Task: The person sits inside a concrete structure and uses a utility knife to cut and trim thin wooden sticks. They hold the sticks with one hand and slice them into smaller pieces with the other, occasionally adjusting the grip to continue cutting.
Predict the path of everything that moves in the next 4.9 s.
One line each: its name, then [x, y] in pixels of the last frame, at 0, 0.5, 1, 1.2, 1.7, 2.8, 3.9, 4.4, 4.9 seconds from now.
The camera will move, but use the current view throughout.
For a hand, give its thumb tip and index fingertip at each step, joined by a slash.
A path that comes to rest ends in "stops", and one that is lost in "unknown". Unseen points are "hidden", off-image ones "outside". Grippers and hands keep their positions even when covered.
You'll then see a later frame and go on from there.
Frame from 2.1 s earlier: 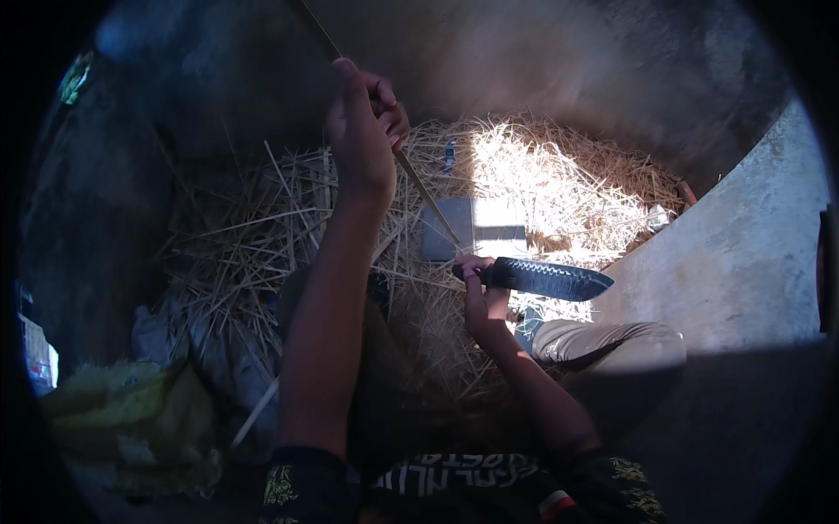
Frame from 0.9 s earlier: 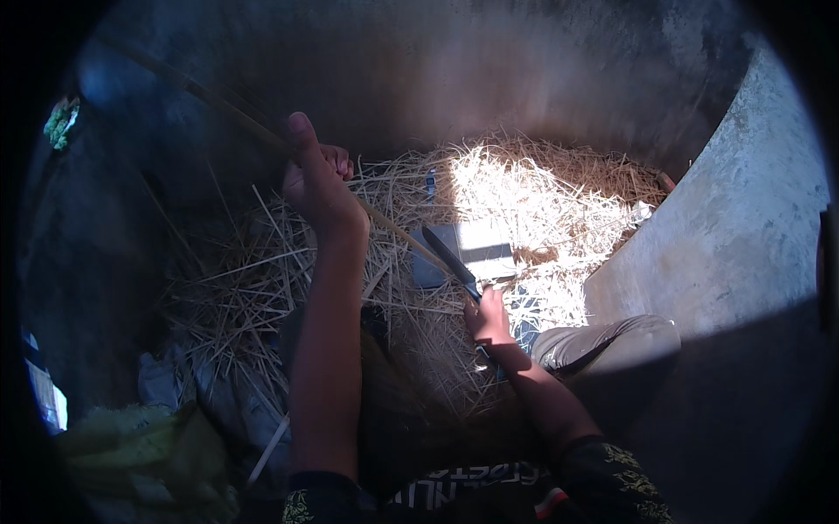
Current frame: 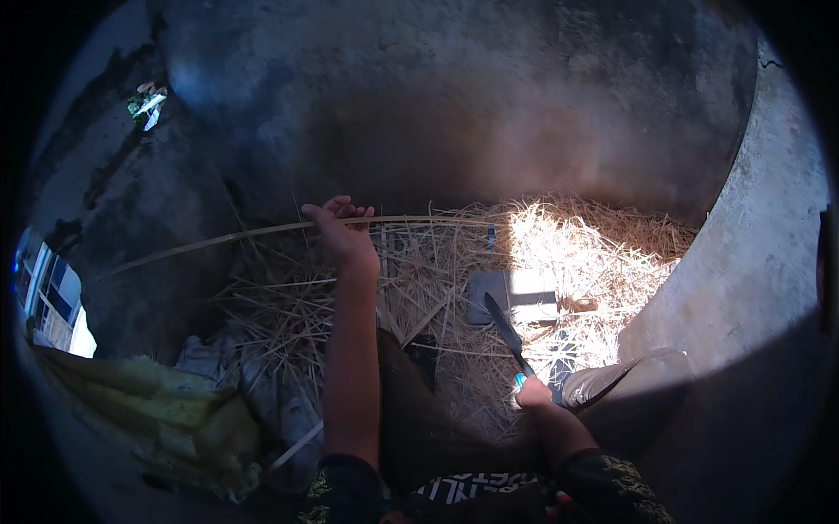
long thin bamboo strip: [321, 224] [344, 225] [358, 254] [320, 267] [320, 288] [311, 307] [314, 300] [258, 322] [332, 347]
blue utility knife: [520, 381] [525, 301] [529, 235] [518, 243] [575, 318] [615, 326] [553, 253] [534, 288] [533, 354]
left hand: [304, 209]/[344, 203] [357, 200]/[386, 191] [373, 211]/[398, 194] [323, 233]/[347, 209] [321, 237]/[348, 214] [312, 242]/[330, 222] [317, 236]/[341, 211] [260, 293]/[272, 271] [330, 323]/[345, 291]
right hand: [520, 394]/[528, 386] [529, 312]/[534, 314] [537, 226]/[538, 232] [537, 245]/[533, 247] [615, 318]/[611, 320] [650, 310]/[644, 310] [587, 243]/[578, 248] [555, 284]/[553, 287] [561, 337]/[552, 341]

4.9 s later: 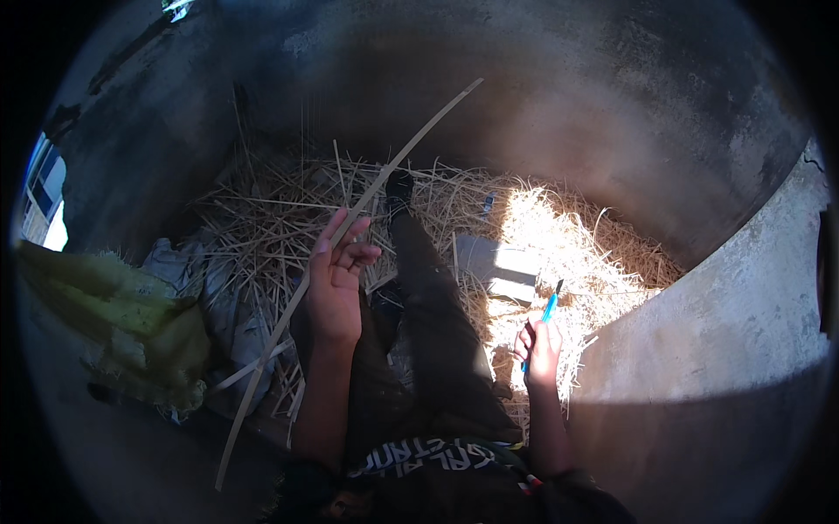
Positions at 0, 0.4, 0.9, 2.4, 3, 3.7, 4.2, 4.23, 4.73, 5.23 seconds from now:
long thin bamboo strip: [315, 269] [488, 316] [546, 333] [490, 282] [488, 280] [494, 291] [470, 281] [469, 282] [502, 275] [500, 282]
blue utility knife: [544, 321] [556, 290] [612, 307] [521, 259] [507, 276] [514, 288] [483, 296] [484, 294] [545, 205] [525, 261]
left hand: [321, 242]/[342, 213] [481, 320]/[494, 289] [542, 415]/[563, 382] [446, 372]/[434, 379] [449, 372]/[436, 382] [450, 376]/[442, 381] [436, 355]/[437, 374] [438, 356]/[438, 376] [455, 376]/[448, 387] [452, 375]/[450, 387]
right hand: [538, 320]/[529, 321] [546, 282]/[526, 273] [596, 297]/[583, 306] [517, 268]/[522, 269] [506, 270]/[514, 281] [516, 281]/[524, 291] [488, 281]/[500, 304] [488, 279]/[500, 302] [542, 221]/[547, 226] [529, 264]/[533, 271]

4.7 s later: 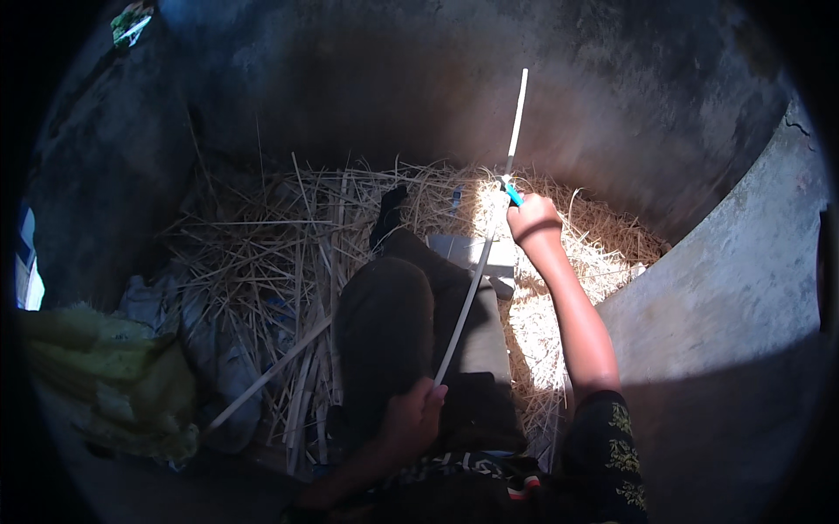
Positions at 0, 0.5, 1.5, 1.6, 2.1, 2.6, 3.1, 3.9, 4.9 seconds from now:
long thin bamboo strip: [477, 276] [475, 284] [469, 275] [470, 278] [472, 281] [500, 283] [503, 282] [476, 222] [424, 247]
blue utility knife: [514, 195] [500, 256] [497, 239] [500, 230] [482, 306] [534, 204] [563, 245] [492, 237] [452, 233]
left hand: [442, 389]/[436, 400] [439, 388]/[438, 399] [436, 386]/[433, 397] [437, 389]/[434, 398] [438, 389]/[437, 403] [446, 395]/[441, 406] [405, 406]/[405, 425] [480, 300]/[448, 265] [421, 252]/[411, 235]
right hand: [513, 212]/[518, 217] [505, 260]/[510, 266] [504, 249]/[509, 248] [513, 238]/[518, 239] [491, 295]/[500, 299] [524, 210]/[522, 220] [563, 218]/[543, 218] [476, 225]/[494, 230] [447, 241]/[463, 239]

